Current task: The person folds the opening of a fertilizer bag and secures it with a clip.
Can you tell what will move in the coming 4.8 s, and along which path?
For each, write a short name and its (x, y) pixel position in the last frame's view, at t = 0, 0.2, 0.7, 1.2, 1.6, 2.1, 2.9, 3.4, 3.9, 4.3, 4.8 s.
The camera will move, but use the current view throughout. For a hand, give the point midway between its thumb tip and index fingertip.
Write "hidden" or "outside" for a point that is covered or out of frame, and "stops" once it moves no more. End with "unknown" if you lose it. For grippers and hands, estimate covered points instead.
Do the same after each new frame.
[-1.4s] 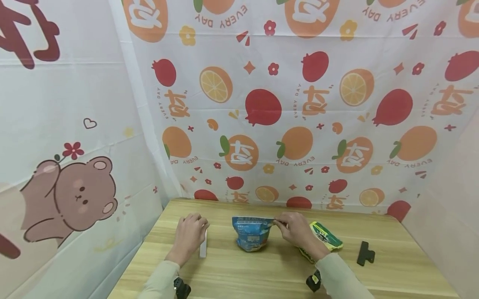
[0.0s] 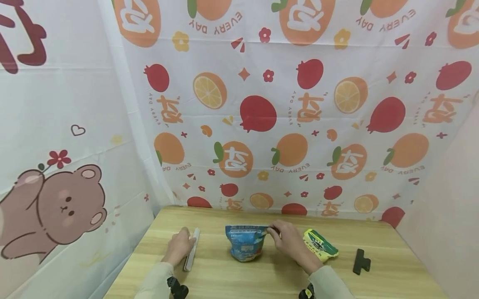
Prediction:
white bag clip: (192, 249) (192, 249) (196, 243) (206, 224) (217, 222) (224, 223) (225, 225) (224, 227) (228, 228) (232, 227) (238, 228)
left hand: (178, 241) (178, 240) (178, 240) (187, 225) (197, 221) (207, 223) (208, 227) (206, 226) (209, 228) (213, 228) (219, 229)

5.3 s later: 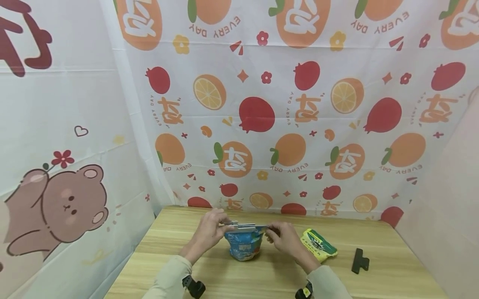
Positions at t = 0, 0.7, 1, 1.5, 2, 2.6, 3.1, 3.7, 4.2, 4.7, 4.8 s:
white bag clip: (236, 226) (239, 226) (241, 227) stops
left hand: (220, 229) (223, 229) (225, 229) (227, 228) (229, 228) (230, 229) (231, 228) (231, 228) (229, 226) (223, 227) (223, 228)

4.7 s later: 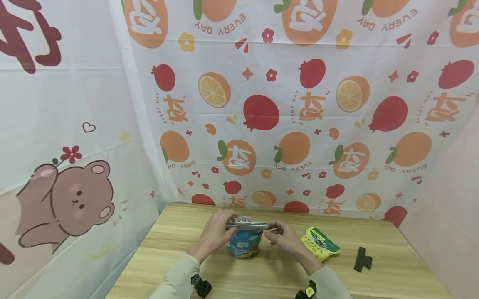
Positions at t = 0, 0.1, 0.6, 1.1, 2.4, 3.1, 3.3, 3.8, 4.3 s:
right hand: (252, 231) (252, 231) (249, 228) (242, 226) (242, 224) stops

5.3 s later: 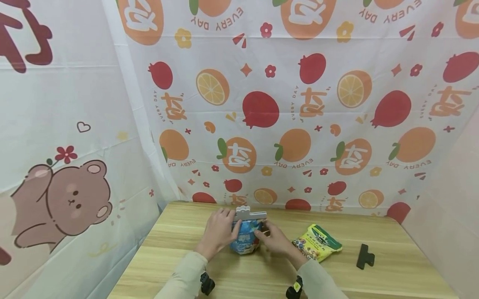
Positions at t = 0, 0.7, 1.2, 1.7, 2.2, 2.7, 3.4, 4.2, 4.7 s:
white bag clip: (245, 214) (244, 212) (243, 210) (241, 208) stops
left hand: (226, 218) (224, 217) (224, 214) (222, 212) (220, 213) stops
right hand: (243, 230) (242, 235) (242, 236) (242, 235) (240, 237) stops

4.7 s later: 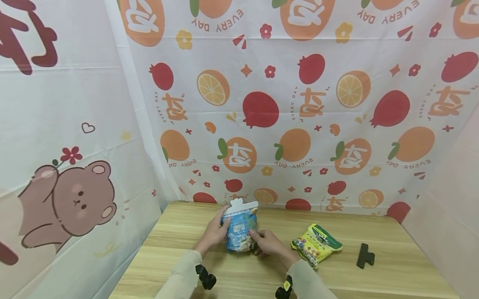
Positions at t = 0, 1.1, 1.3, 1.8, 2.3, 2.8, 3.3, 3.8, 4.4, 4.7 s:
blue fertilizer bag: (240, 229) (239, 233) (239, 234) (237, 237) (235, 239) (234, 238) (235, 239) (234, 238) stops
white bag clip: (239, 207) (238, 211) (237, 211) (236, 215) (233, 220) (234, 219) (235, 219) (235, 220) (234, 219) (231, 220)
left hand: (217, 212) (215, 215) (215, 216) (211, 219) (210, 223) stops
right hand: (238, 238) (236, 241) (235, 241) (234, 243) (232, 245) (231, 243) (232, 244) (232, 244) (232, 243) (228, 243)

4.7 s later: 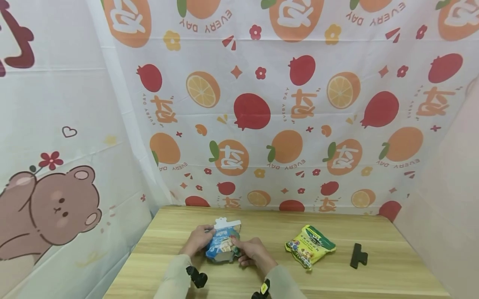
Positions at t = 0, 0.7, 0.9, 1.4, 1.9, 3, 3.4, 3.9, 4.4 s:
left hand: (202, 230) (199, 229) (199, 229) (203, 224) (227, 219) (261, 238) (268, 241) (273, 246) (281, 246)
right hand: (221, 247) (220, 248) (219, 248) (227, 248) (245, 237) (293, 239) (303, 246) (310, 255) (313, 255)

